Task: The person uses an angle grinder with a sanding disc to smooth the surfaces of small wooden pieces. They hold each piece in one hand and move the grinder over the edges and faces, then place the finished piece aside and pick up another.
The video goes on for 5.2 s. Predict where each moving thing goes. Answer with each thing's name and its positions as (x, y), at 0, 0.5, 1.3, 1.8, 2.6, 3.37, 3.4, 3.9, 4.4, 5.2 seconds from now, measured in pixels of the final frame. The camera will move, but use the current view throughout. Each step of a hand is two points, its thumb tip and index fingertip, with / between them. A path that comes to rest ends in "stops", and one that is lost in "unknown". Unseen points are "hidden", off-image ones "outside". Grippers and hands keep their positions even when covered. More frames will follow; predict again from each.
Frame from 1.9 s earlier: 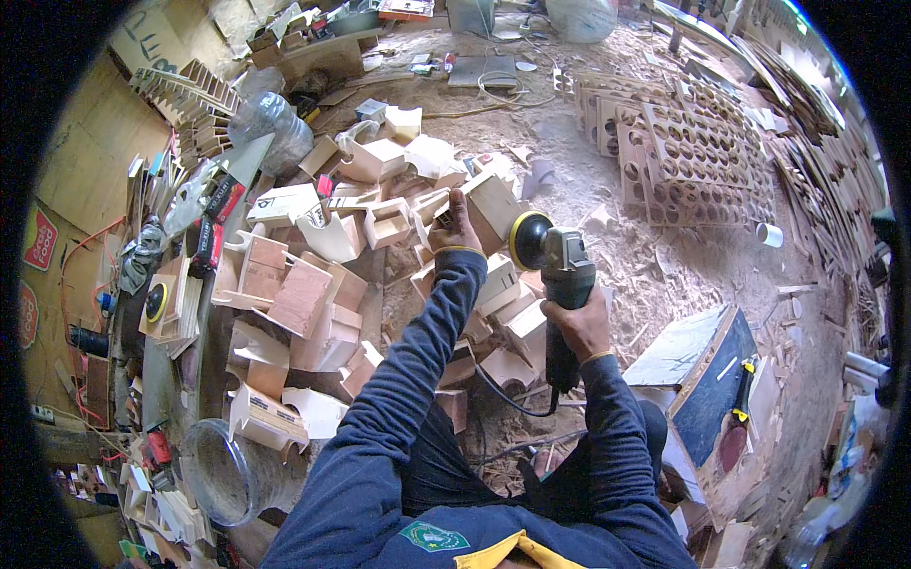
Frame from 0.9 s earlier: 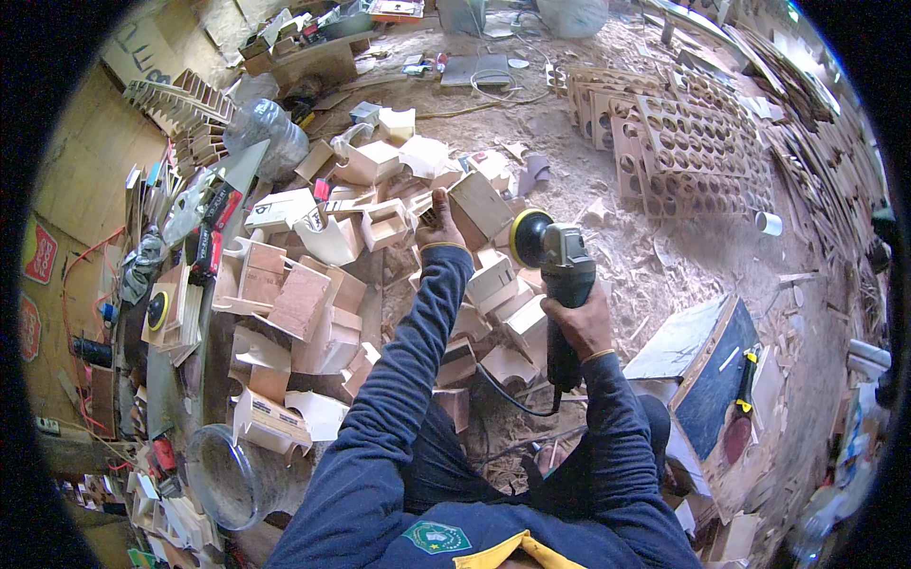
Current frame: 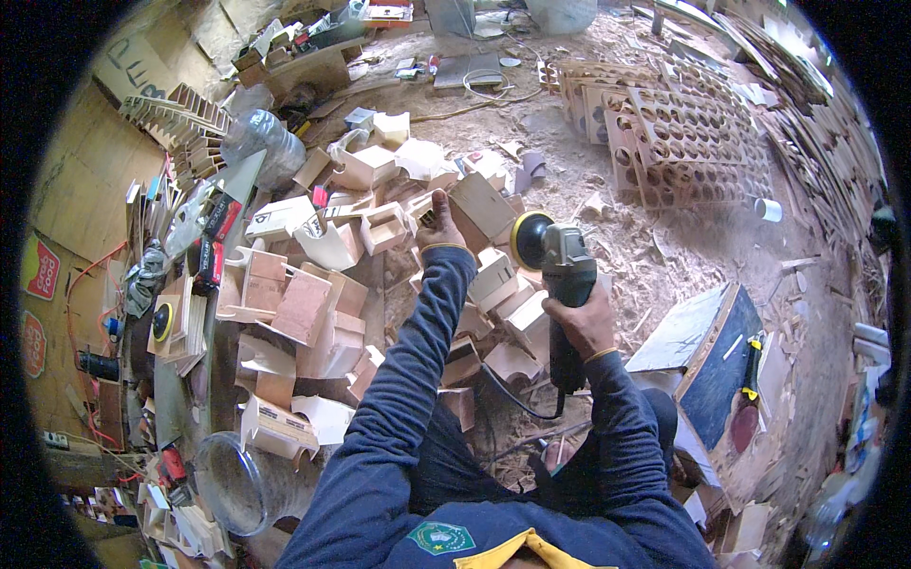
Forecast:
angle grinder with yellow sanding disc: (568, 280) (549, 285) (549, 284) (581, 272) (562, 277) (570, 280) stops
small wooden box: (477, 211) (473, 217) (467, 220) (464, 218) (495, 244) (480, 223) (482, 224) (492, 243) stops
left hand: (439, 190)/(448, 217) (433, 193)/(445, 223) (419, 202)/(434, 215) (402, 204)/(437, 199) (472, 233)/(491, 236) (434, 217)/(455, 212) (436, 218)/(455, 212) (455, 214)/(457, 230) (469, 222)/(471, 243) (465, 222)/(468, 243)
right hand: (552, 300)/(569, 280) (528, 309)/(550, 276) (528, 308)/(556, 273) (552, 291)/(580, 266) (538, 302)/(560, 270) (552, 302)/(568, 273) stops

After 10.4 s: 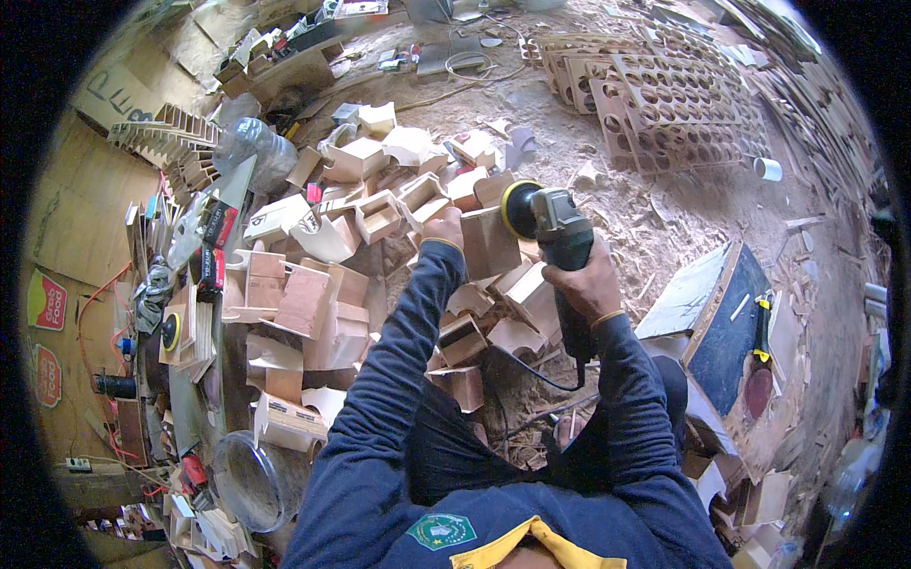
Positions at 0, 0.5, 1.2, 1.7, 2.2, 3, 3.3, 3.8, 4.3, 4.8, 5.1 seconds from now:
angle grinder with yellow sanding disc: (565, 245) (550, 253) (555, 251) (573, 247) (572, 248) (567, 247) (547, 248) (559, 248) (561, 245) (556, 244) (570, 246)
small wooden box: (488, 235) (488, 239) (488, 238) (475, 208) (475, 209) (470, 202) (457, 197) (463, 195) (470, 197) stops
left hand: (453, 205)/(454, 222) (452, 207)/(458, 227) (455, 210)/(457, 229) (445, 198)/(454, 199) (450, 200)/(455, 204) (435, 192)/(449, 195) (428, 189)/(442, 186) (421, 188)/(441, 182) (438, 191)/(447, 190) (447, 192)/(444, 187) (428, 186)/(444, 184)
right hand: (552, 267)/(567, 243) (532, 282)/(554, 247) (536, 277)/(562, 241) (555, 269)/(572, 241) (548, 270)/(578, 240) (544, 265)/(556, 242) (529, 266)/(538, 249) (541, 258)/(546, 253) (543, 251)/(550, 246) (537, 254)/(546, 246) (555, 249)/(562, 250)

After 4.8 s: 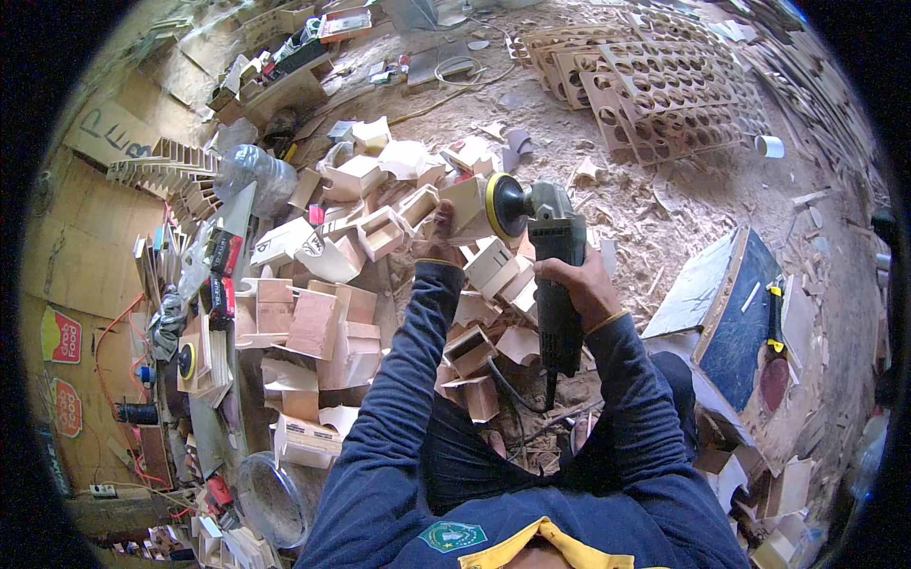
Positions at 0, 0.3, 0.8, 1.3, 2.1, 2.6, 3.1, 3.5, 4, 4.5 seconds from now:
left hand: (442, 206)/(440, 200) (423, 202)/(441, 197) (430, 205)/(444, 207) (438, 205)/(447, 204) (445, 204)/(452, 207) (438, 204)/(448, 201) (433, 201)/(443, 200) (435, 206)/(444, 202) (429, 204)/(444, 198) (437, 205)/(442, 206)
right hand: (537, 262)/(546, 253) (555, 255)/(563, 254) (546, 261)/(552, 258) (553, 259)/(556, 257) (545, 264)/(547, 261) (546, 265)/(550, 262) (551, 264)/(551, 259) (554, 263)/(555, 257) (552, 262)/(554, 259) (547, 259)/(550, 260)

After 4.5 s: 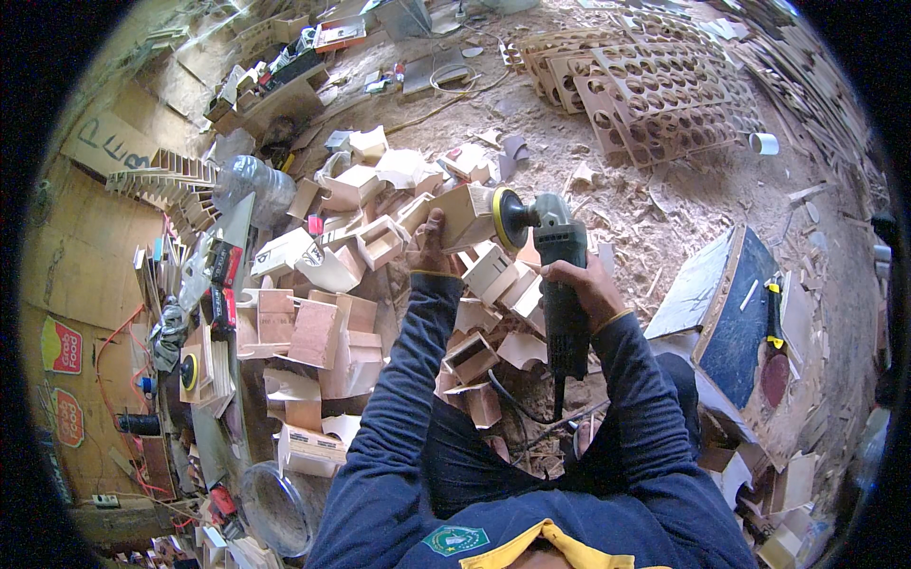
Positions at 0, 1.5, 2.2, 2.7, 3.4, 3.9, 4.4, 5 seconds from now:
left hand: (436, 214)/(440, 214) (421, 214)/(436, 206) (453, 234)/(431, 203) (437, 212)/(441, 211) (438, 216)/(440, 205) (446, 213)/(438, 208) (438, 217)/(434, 201) (445, 224)/(433, 208)

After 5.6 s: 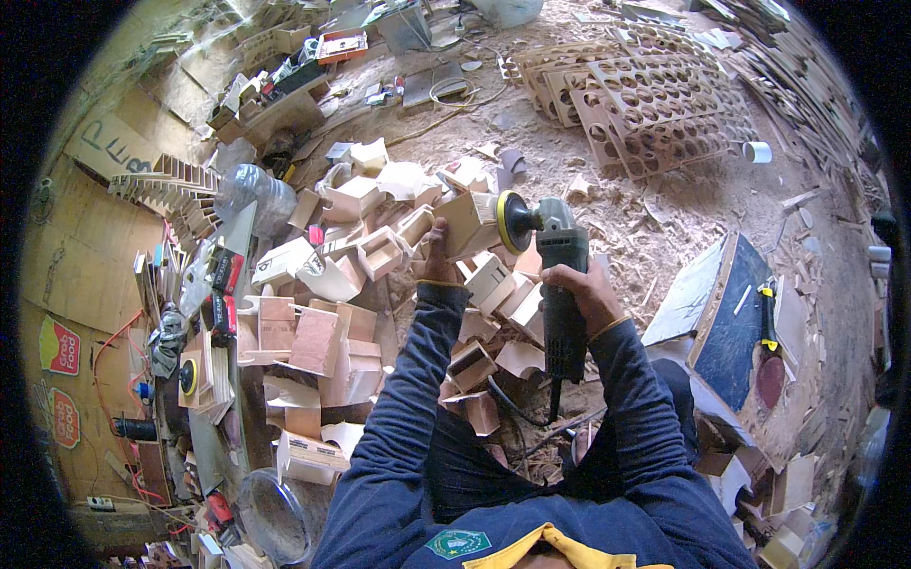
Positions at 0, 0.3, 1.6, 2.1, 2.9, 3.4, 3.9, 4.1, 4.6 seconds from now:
left hand: (437, 227)/(444, 219) (438, 223)/(444, 222) (445, 223)/(447, 225) (419, 226)/(429, 212) (425, 222)/(440, 217) (434, 234)/(425, 218) (421, 222)/(440, 217) stops

